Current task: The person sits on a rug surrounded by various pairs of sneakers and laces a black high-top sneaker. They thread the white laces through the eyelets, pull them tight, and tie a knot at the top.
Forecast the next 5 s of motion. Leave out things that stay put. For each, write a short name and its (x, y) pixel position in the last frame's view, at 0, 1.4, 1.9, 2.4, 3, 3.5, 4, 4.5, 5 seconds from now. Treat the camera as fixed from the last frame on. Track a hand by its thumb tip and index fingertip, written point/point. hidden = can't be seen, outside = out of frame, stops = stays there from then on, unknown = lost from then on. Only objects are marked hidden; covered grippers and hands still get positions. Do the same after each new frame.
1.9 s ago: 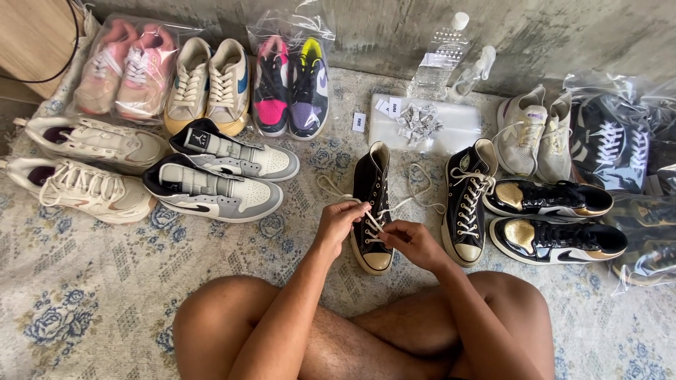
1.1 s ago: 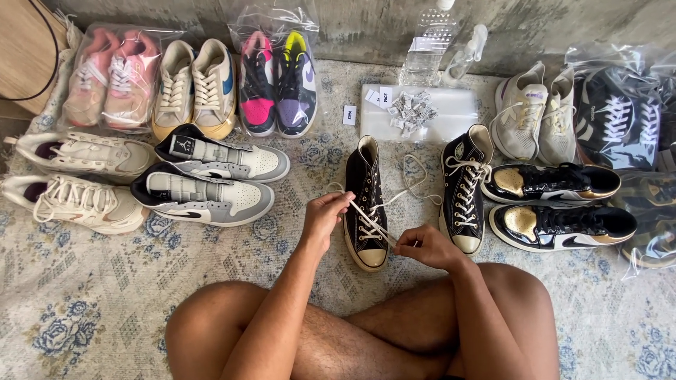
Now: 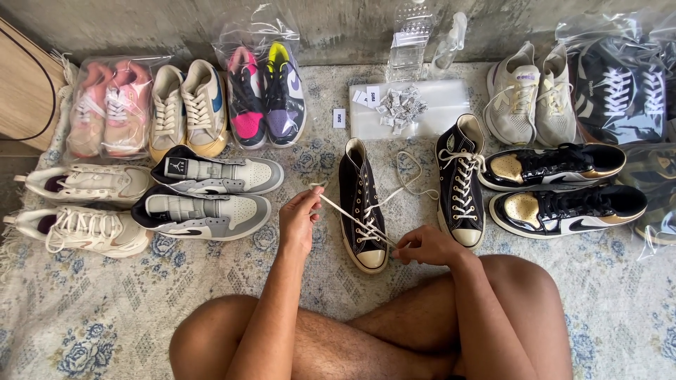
white shoelace: (361, 224) (350, 230) (350, 224) (351, 224) (361, 228) (363, 222) (373, 224) (379, 219) (377, 217)
left hand: (320, 189)/(320, 190) (226, 182)/(227, 180) (252, 180)/(251, 177) (263, 181)/(263, 178) (352, 214)/(353, 208) (344, 206)/(346, 202) (337, 199)/(335, 194) (340, 212)/(340, 200) (325, 209)/(324, 201)
right hand: (400, 255)/(396, 254) (419, 240)/(421, 258) (416, 240)/(423, 258) (404, 235)/(430, 251) (355, 250)/(360, 209) (376, 237)/(377, 246) (399, 234)/(399, 244) (412, 233)/(411, 244) (443, 227)/(449, 246)

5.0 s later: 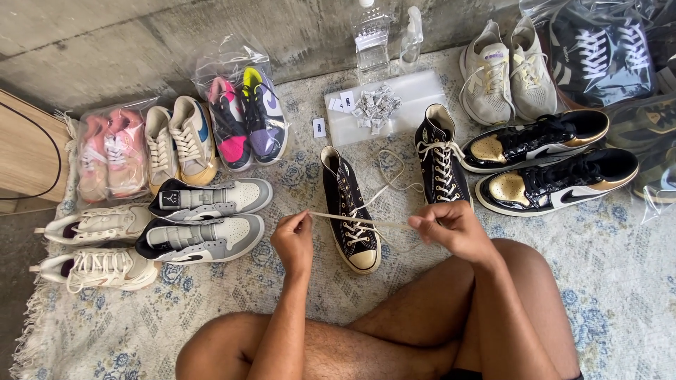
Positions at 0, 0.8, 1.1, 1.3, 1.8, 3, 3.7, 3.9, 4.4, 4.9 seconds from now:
white shoelace: (357, 221) (357, 231) (353, 225) (350, 224) (343, 217) (346, 222) (350, 228) stops
left hand: (311, 218)/(309, 211) (325, 217)/(323, 213) (335, 219)/(336, 212) (337, 218)/(338, 211) (339, 215)/(339, 211) (338, 220)/(339, 216) (345, 210)/(340, 212) (345, 212)/(339, 211) (334, 221)/(336, 211) (325, 231)/(327, 223)
right hand: (415, 224)/(424, 242) (404, 229)/(411, 232) (363, 220)/(362, 217) (356, 217)/(360, 213) (355, 220)/(350, 219) (359, 216)/(346, 209) (353, 218)/(354, 218) stops

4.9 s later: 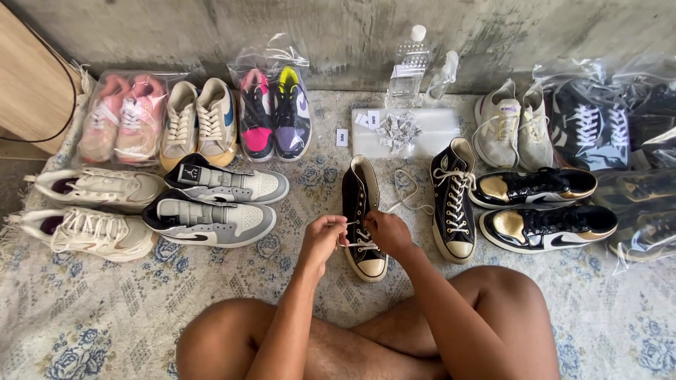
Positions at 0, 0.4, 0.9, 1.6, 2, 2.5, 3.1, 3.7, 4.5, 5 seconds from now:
white shoelace: (360, 232) (354, 222) (344, 223) (361, 220) (374, 222) (381, 221) (383, 220) (380, 219) stops
left hand: (344, 226)/(346, 220) (287, 201)/(291, 197) (236, 195)/(244, 191) (265, 195)/(269, 183) (284, 201)/(287, 188) (303, 207)/(302, 192) (319, 214)/(306, 193) (321, 214)/(307, 191) (327, 216)/(322, 204) (326, 216)/(324, 208)
right hand: (368, 223)/(368, 221) (370, 222)/(371, 221) (375, 222)/(373, 223) (411, 224)/(411, 222) (436, 210)/(429, 210) (469, 199)/(463, 198) (470, 197)/(465, 195) (476, 196)/(470, 193) (416, 245)/(415, 242) (426, 229)/(424, 227)

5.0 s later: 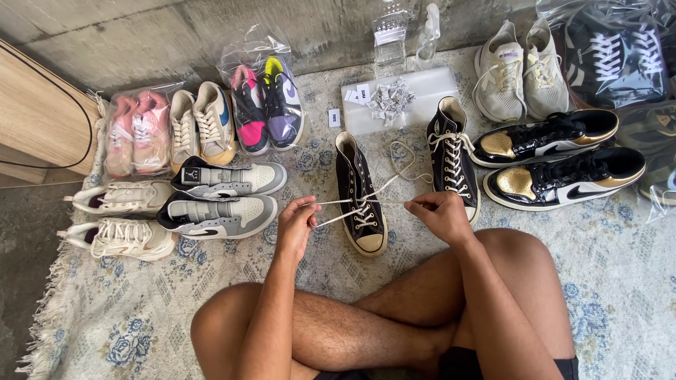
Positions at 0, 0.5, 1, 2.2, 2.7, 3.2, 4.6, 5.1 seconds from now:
white shoelace: (362, 205) (357, 202) (351, 205) (350, 207) (348, 211) (339, 213) (278, 213) (352, 221)
left hand: (313, 205)/(312, 198) (319, 206)/(317, 198) (329, 211)/(327, 201) (342, 219)/(338, 205) (346, 219)/(341, 207) (347, 217)/(338, 207) (306, 193)/(332, 225) (314, 247)/(316, 249)
right hand: (411, 209)/(409, 207) (415, 196)/(414, 198) (450, 195)/(442, 195) (486, 176)/(480, 180) (535, 209)/(523, 204) (497, 225)/(485, 223) (355, 227)/(351, 239) (341, 229)/(341, 231)

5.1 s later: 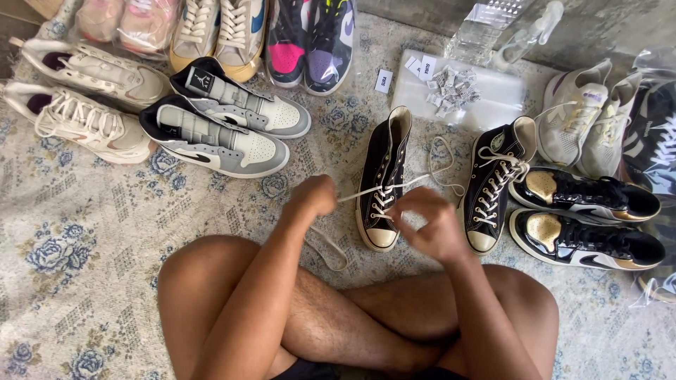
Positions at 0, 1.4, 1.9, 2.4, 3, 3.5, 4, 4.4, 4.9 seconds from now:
white shoelace: (376, 191) (390, 190) (387, 195) (385, 199) (384, 202) (383, 204) stops
left hand: (327, 205)/(327, 207) (379, 186)/(391, 181) (375, 189)/(382, 186) (378, 189)/(382, 187) (375, 196)/(378, 196) (371, 201)/(375, 193) (372, 203)/(378, 193) (371, 195)/(378, 190) (367, 196)/(380, 185)
right hand: (392, 213)/(391, 215) (403, 187)/(396, 180) (399, 196)/(392, 190) (390, 200)/(392, 193) (388, 202)/(389, 193) (386, 203)/(390, 195) (386, 205)/(391, 198) (388, 201)/(392, 195) (389, 200)/(392, 199)

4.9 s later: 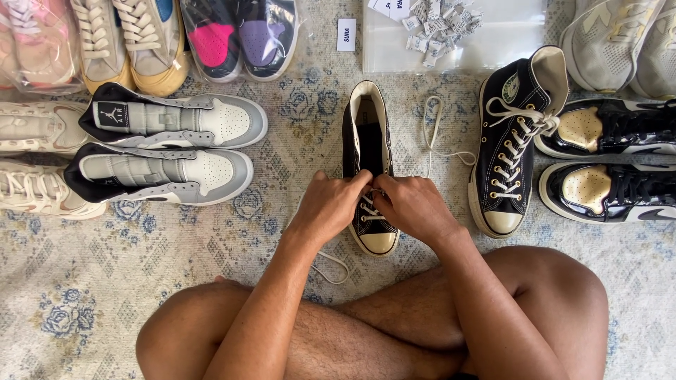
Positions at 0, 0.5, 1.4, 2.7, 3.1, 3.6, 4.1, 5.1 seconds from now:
white shoelace: (369, 204) (369, 203) (371, 199) (373, 195) (375, 195) (377, 196) (395, 235) outside
left hand: (352, 192)/(366, 174) (353, 193)/(367, 177) (356, 191)/(367, 189) (356, 192)/(359, 192) (357, 201)/(359, 201) (362, 197)/(366, 196) (391, 225)/(395, 219) outside/(516, 330)
right hand: (377, 197)/(382, 193) (379, 196)/(383, 196) (378, 200)/(383, 192) (390, 190)/(385, 189) (392, 197)/(392, 194) (396, 197)/(394, 198) (419, 217)/(412, 218) (536, 326)/(501, 308)

